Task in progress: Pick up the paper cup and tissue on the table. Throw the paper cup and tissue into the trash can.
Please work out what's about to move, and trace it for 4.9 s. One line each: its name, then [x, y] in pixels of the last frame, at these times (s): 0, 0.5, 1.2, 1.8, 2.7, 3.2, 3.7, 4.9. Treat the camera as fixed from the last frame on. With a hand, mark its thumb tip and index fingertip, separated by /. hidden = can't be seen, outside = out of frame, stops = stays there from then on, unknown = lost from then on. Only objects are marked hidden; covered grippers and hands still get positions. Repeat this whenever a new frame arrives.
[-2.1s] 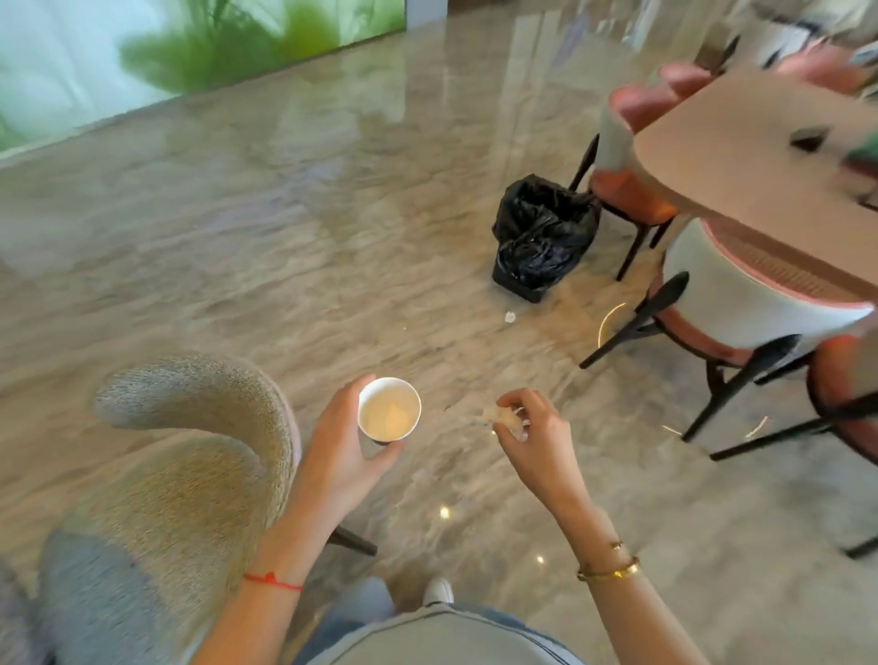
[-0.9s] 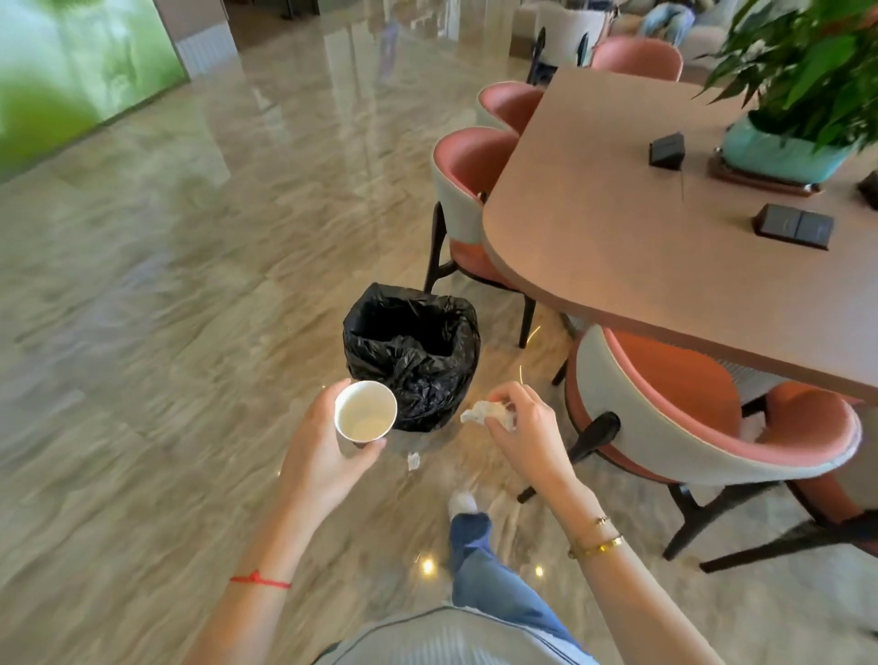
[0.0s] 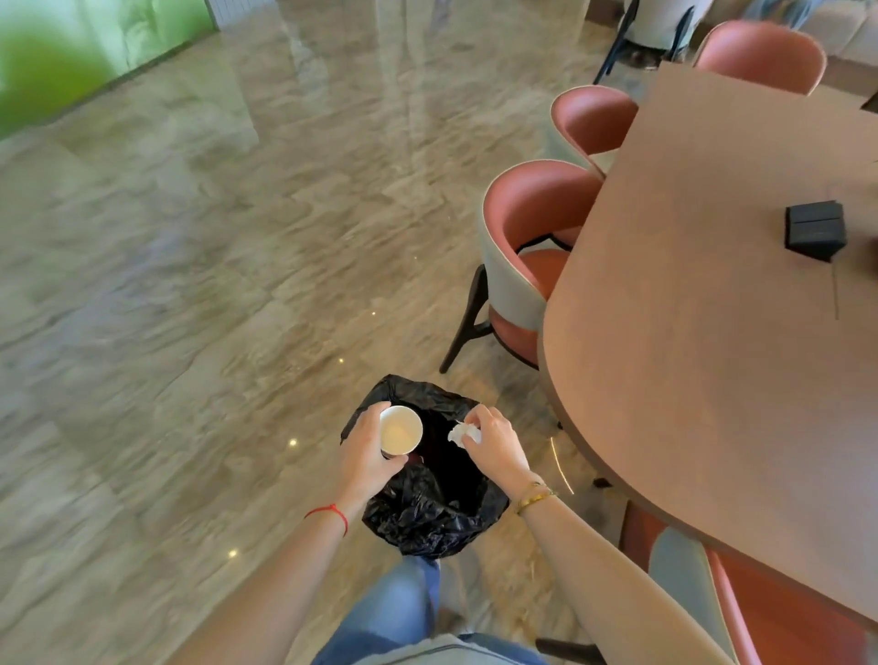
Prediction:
left hand: [408, 459]/[390, 408] [396, 418]/[387, 379] [542, 498]/[559, 466] outside unknown
right hand: [465, 434]/[468, 424] [477, 407]/[480, 391] [696, 616]/[716, 587] outside unknown

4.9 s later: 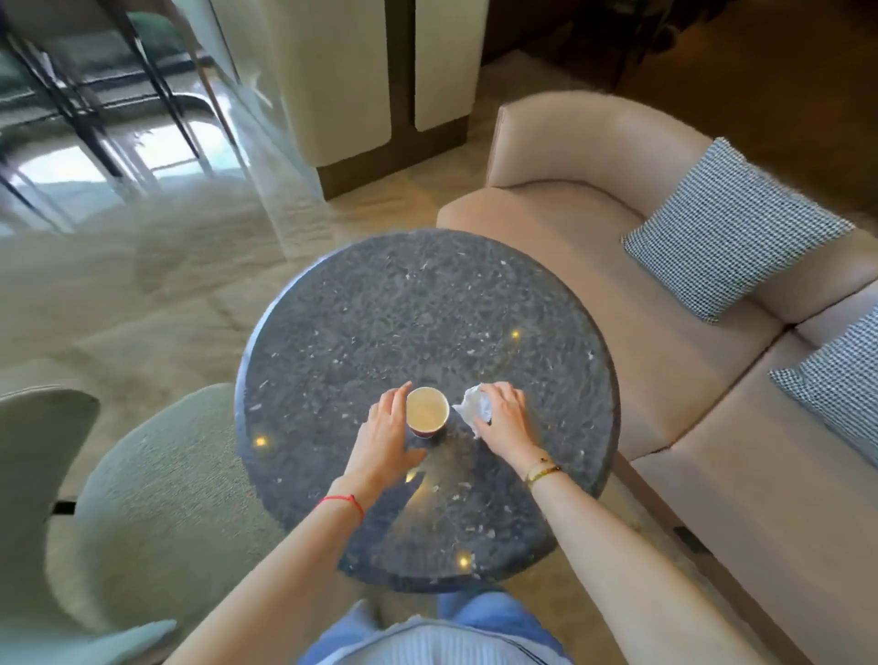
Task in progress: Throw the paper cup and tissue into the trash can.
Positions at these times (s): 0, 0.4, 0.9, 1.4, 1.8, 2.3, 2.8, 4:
red paper cup: [427, 413] [426, 411] [362, 452] outside outside hidden hidden hidden
crumpled white tissue: [473, 407] [463, 410] [422, 420] outside outside hidden hidden hidden
left hand: [426, 451]/[406, 383] [437, 426]/[408, 382] [387, 467]/[330, 437] outside unknown
right hand: [470, 415]/[480, 391] [466, 407]/[465, 395] [427, 420]/[420, 416] outside outside unknown

